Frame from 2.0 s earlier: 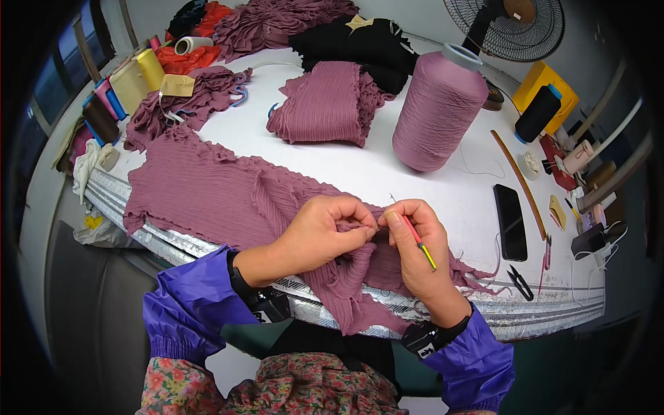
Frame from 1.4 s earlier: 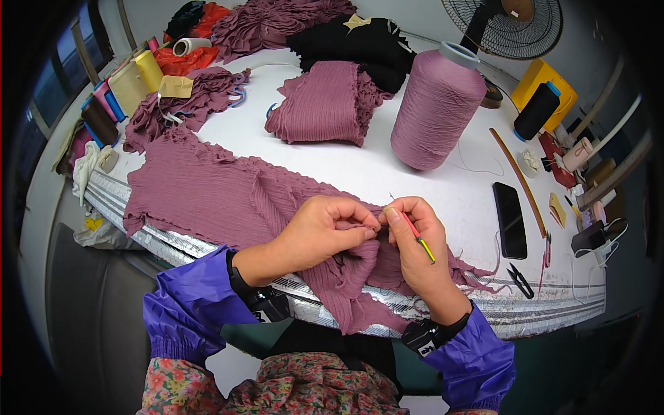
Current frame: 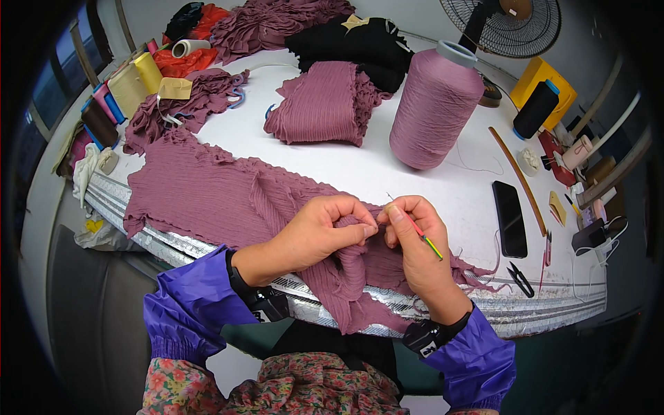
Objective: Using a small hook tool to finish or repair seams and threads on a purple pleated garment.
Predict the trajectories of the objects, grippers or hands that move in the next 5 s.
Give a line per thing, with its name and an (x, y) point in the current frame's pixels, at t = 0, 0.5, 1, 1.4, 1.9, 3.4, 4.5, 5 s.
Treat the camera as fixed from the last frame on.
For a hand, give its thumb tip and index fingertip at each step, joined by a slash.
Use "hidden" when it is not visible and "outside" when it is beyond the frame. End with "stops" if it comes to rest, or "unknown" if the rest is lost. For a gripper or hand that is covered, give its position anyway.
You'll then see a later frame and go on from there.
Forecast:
red and yellow-green hook tool: (418, 230) (421, 229) (426, 228) (428, 227) (428, 228) (417, 232) (434, 224) (413, 227)
right hand: (395, 209)/(390, 212) (397, 208)/(393, 210) (404, 204)/(397, 207) (407, 203)/(398, 204) (408, 204)/(397, 203) (389, 211)/(388, 207) (395, 196)/(394, 186) (369, 203)/(369, 194)

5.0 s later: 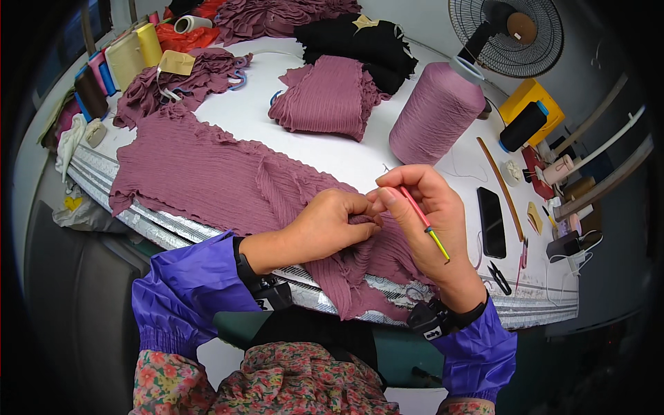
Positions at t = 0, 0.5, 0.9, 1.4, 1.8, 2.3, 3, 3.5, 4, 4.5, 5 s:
red and yellow-green hook tool: (422, 218) (442, 236) (424, 226) (406, 233) (403, 234) (401, 236) (428, 233) (422, 238) (417, 234) stops
left hand: (376, 228)/(375, 220) (379, 218)/(383, 214) (377, 213)/(383, 208) (373, 215)/(378, 211) (373, 215)/(379, 206) (373, 217)/(378, 212) (371, 214)/(375, 210) (372, 209)/(375, 205) (367, 204)/(372, 199) stops
right hand: (385, 193)/(384, 185) (396, 188)/(397, 169) (402, 209)/(401, 193) (381, 220)/(380, 210) (379, 221)/(379, 215) (376, 224)/(376, 219) (407, 210)/(390, 201) (407, 222)/(396, 210) (403, 221)/(391, 210) stops

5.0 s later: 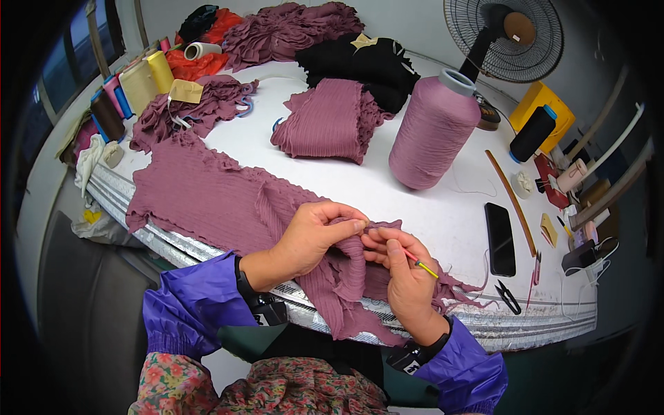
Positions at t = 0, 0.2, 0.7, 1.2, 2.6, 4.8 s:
right hand: (393, 243)/(382, 230) (394, 241)/(380, 229) outside unknown

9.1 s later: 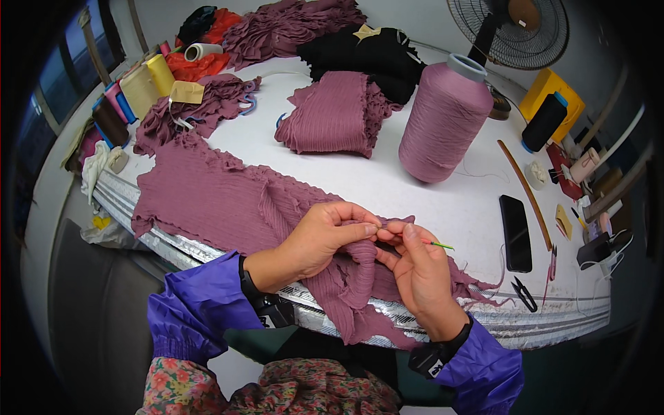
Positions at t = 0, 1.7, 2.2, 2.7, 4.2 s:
red and yellow-green hook tool: (423, 241) (419, 257) (419, 257) (421, 255) (422, 252)
right hand: (412, 227)/(394, 228) (399, 241)/(389, 230) (399, 242)/(389, 230) (403, 242)/(390, 232) (404, 238)/(392, 227)

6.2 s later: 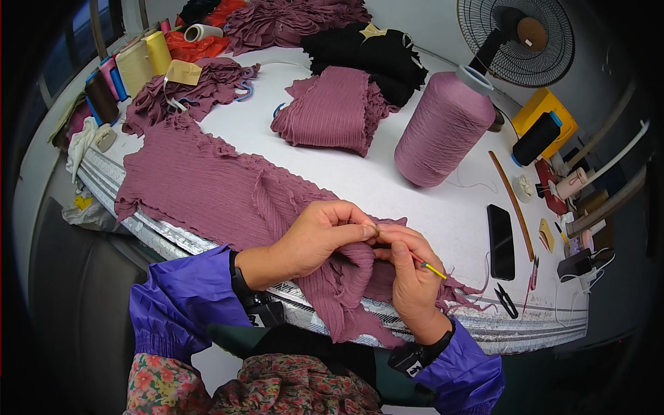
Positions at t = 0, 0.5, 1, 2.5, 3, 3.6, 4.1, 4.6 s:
right hand: (396, 243)/(386, 234) (407, 238)/(391, 234) (408, 234)/(390, 233) (394, 244)/(386, 235) (391, 245)/(385, 236) (392, 246)/(386, 237) (394, 243)/(385, 234) (395, 242)/(388, 234)

